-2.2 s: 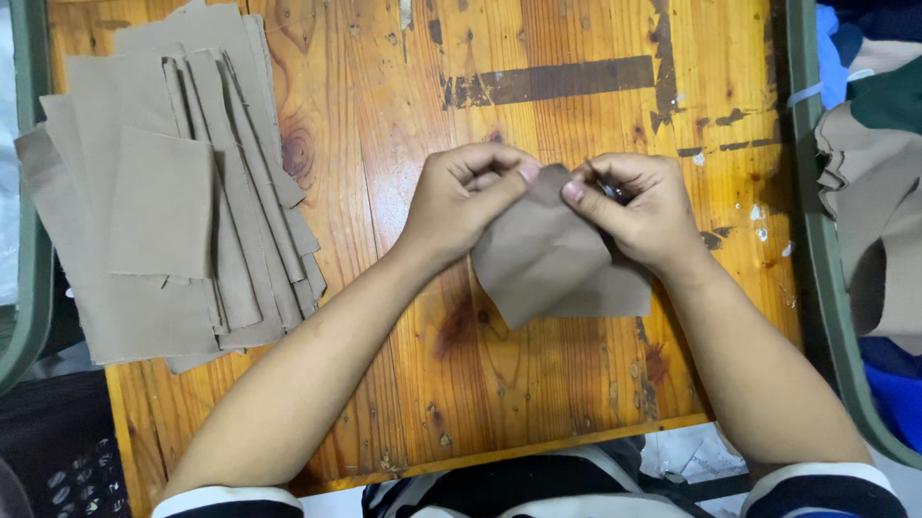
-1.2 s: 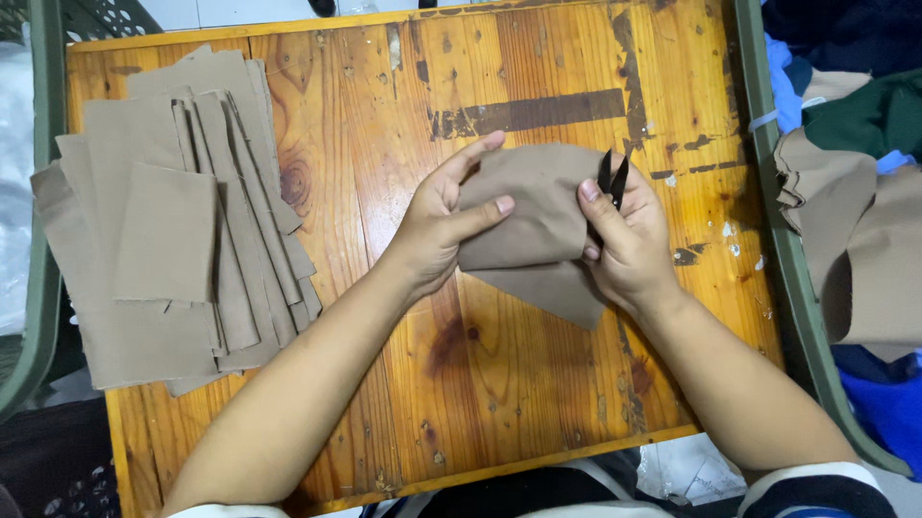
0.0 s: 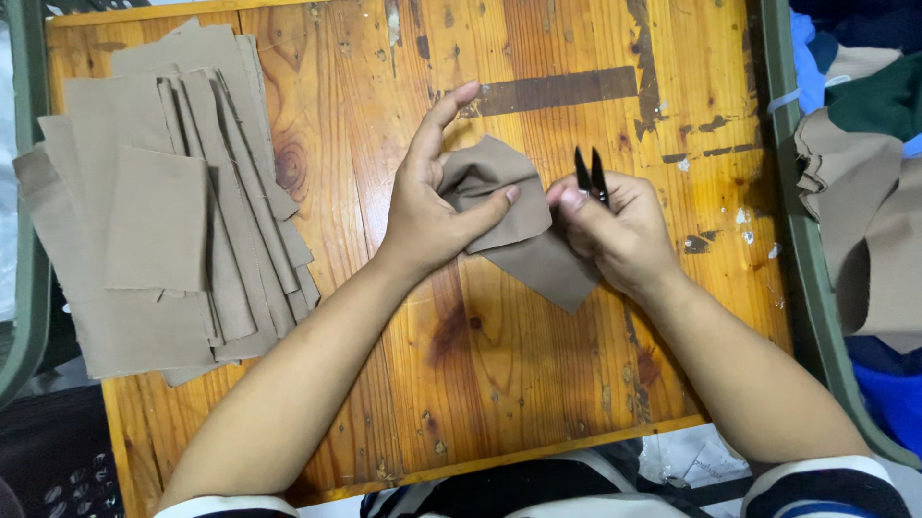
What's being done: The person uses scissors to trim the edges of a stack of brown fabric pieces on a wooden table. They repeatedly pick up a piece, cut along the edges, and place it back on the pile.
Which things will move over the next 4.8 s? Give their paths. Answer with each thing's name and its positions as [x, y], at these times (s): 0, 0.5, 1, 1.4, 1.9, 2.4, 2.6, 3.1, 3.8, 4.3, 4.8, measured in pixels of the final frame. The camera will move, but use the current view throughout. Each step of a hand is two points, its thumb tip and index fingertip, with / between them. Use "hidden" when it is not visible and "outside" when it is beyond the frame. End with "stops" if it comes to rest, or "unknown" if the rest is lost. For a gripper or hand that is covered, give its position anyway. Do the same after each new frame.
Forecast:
brown fabric strip: [514, 223] [510, 220] [501, 206] [504, 210] [505, 208] [507, 209] [507, 210] [508, 212] [510, 217] [512, 220] [515, 224]
black thread snips: [592, 180] [584, 176] [569, 215] [562, 190] [557, 189] [556, 191] [556, 191] [565, 186] [557, 188] stops
left hand: [516, 191]/[473, 92] [510, 179]/[456, 82] [508, 175]/[411, 71] [510, 176]/[434, 76] [507, 172]/[438, 82] [506, 171]/[449, 86] [507, 172]/[453, 89] [508, 176]/[466, 98] [513, 182]/[485, 112] [519, 191]/[497, 118] [522, 193]/[509, 133]
right hand: [564, 193]/[552, 202] [572, 187]/[550, 195] [566, 197]/[545, 210] [563, 192]/[543, 206] [557, 194]/[547, 220] [555, 197]/[549, 219] [552, 197]/[557, 225] [567, 188]/[561, 216] [558, 196]/[571, 225] [555, 198]/[557, 223] [564, 189]/[551, 213]

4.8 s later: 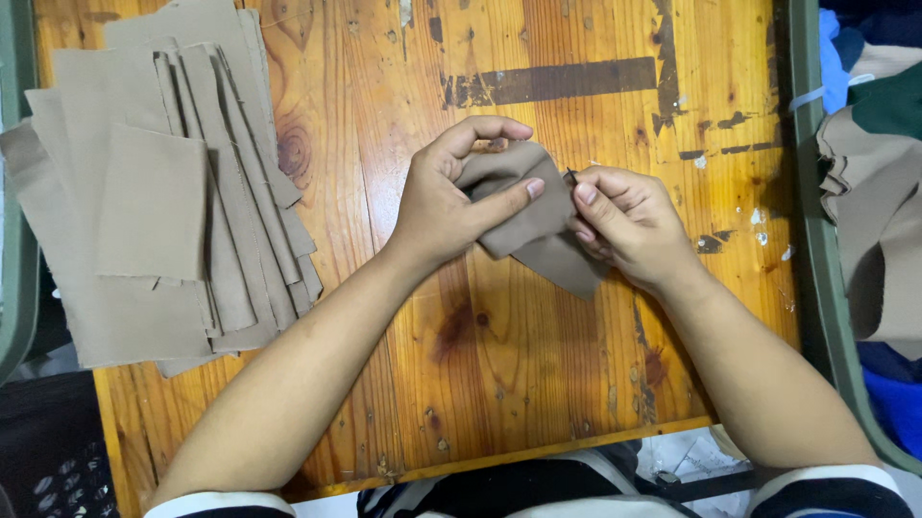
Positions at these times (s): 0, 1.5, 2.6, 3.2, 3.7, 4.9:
brown fabric strip: [529, 219] [531, 219] [539, 228] [538, 230] stops
left hand: [539, 186]/[528, 123] [543, 179]/[522, 83] [549, 192]/[515, 97] [543, 189]/[533, 125] [545, 190]/[538, 128] [552, 200]/[545, 133]
right hand: [580, 184]/[565, 208] [570, 190]/[571, 220] [576, 195]/[567, 213] [571, 196]/[560, 218] [572, 194]/[566, 220] [574, 193]/[579, 224]

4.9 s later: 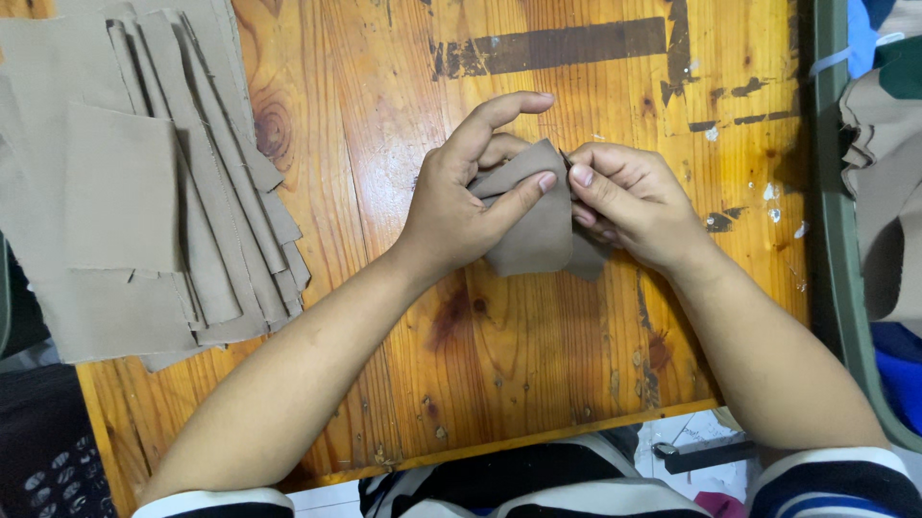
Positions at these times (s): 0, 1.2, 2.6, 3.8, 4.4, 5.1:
left hand: [551, 178]/[543, 103] [555, 186]/[551, 108] [555, 184]/[549, 109] [559, 196]/[557, 110] stops

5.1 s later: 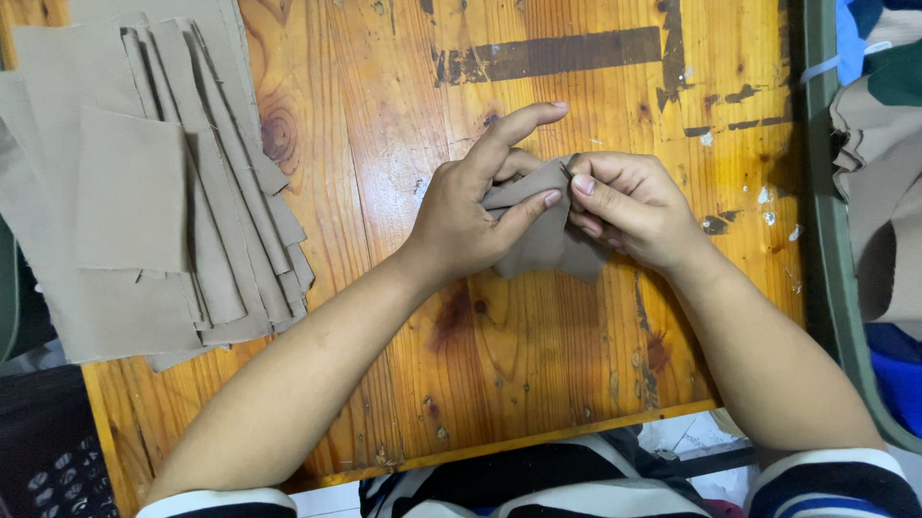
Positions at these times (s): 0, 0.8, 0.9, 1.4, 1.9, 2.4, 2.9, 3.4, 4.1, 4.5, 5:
brown fabric strip: [543, 229] [544, 229] [545, 229] [545, 229] [547, 233] [546, 233] [543, 238] [557, 147] [476, 166] [467, 157] [466, 175]
black thread snips: [568, 170] [570, 170] [569, 170] [567, 170] [569, 174] [572, 172] [626, 178] [737, 127] [642, 152] [660, 139] [645, 162]
left hand: [558, 197]/[558, 112] [560, 200]/[561, 118] [559, 201]/[561, 117] [558, 200]/[560, 116] [552, 204]/[560, 114] [547, 201]/[557, 116] [550, 192]/[555, 197] [487, 142]/[510, 113] [355, 54]/[288, 26] [647, 354]/[621, 291] [503, 212]/[547, 185]
right hand: [575, 177]/[591, 213] [579, 177]/[591, 212] [576, 178]/[590, 213] [574, 176]/[585, 213] [577, 179]/[588, 217] [581, 176]/[593, 212] [579, 185]/[583, 153] [693, 135]/[703, 134] [606, 170]/[603, 150] [621, 154]/[634, 145] [601, 175]/[600, 147]

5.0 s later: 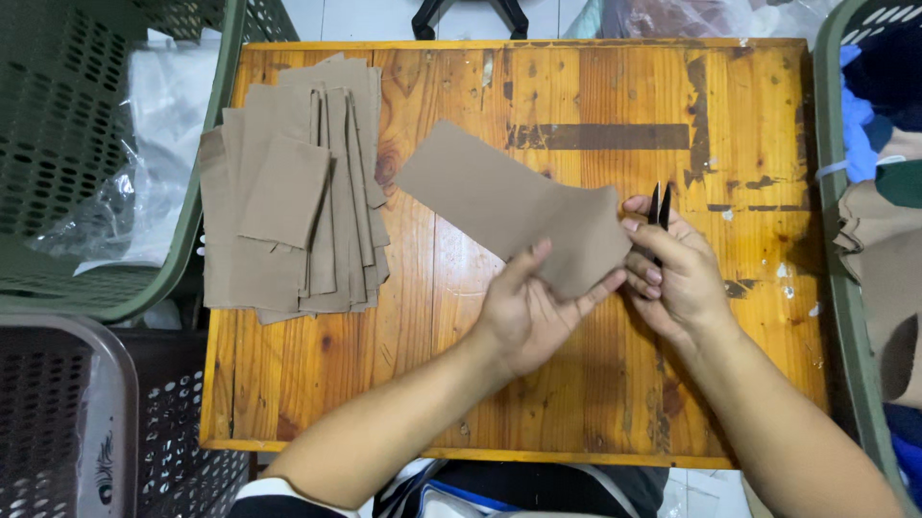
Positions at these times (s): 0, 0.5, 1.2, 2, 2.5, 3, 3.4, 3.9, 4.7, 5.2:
brown fabric strip: [519, 209] [507, 177] [490, 161] [474, 164] [473, 163] [473, 164] [476, 164] [480, 164] stops
black thread snips: [658, 216] [617, 248] [614, 229] [571, 273] stops
left hand: [542, 234]/[580, 225] [532, 205]/[521, 174] [550, 208]/[544, 170] [551, 207]/[546, 198] [557, 216]/[554, 217] [559, 216]/[557, 224] [557, 219]/[556, 223] [556, 222]/[553, 221] [559, 232]/[540, 164] [560, 237]/[551, 217]
right hand: [623, 222]/[625, 202] [575, 258]/[595, 235] [586, 233]/[595, 233] [580, 249]/[560, 260] [582, 248]/[558, 270] [576, 245]/[559, 271] stops

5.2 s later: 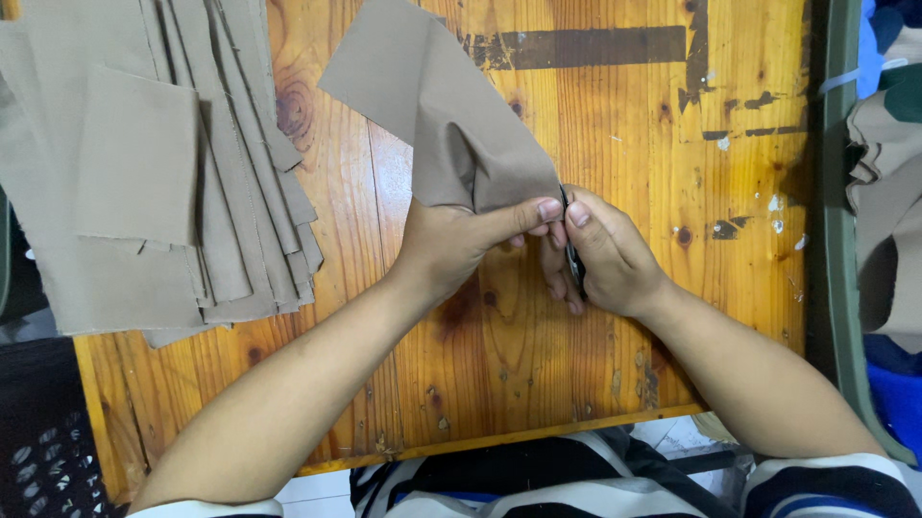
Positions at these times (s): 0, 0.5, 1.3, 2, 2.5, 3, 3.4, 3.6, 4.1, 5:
brown fabric strip: [442, 108] [440, 115] [444, 125] [452, 119] [458, 124] stops
black thread snips: [572, 245] [571, 241] [576, 242] [591, 233] [590, 237] stops
left hand: [555, 202]/[538, 173] [549, 164]/[538, 166] [532, 171]/[518, 143] [525, 182]/[518, 144] [539, 198]/[526, 164] [529, 207]/[517, 180] [539, 200]/[529, 171] [543, 200]/[529, 168] [537, 203]/[526, 169] [537, 196]/[521, 164]
right hand: [573, 205]/[557, 244] [582, 206]/[554, 241] [588, 203]/[560, 238] [603, 193]/[576, 234] [602, 199]/[572, 232] [600, 196]/[575, 234] [602, 195]/[580, 233] [605, 192]/[580, 230] [606, 192]/[583, 230] [598, 200]/[577, 234]

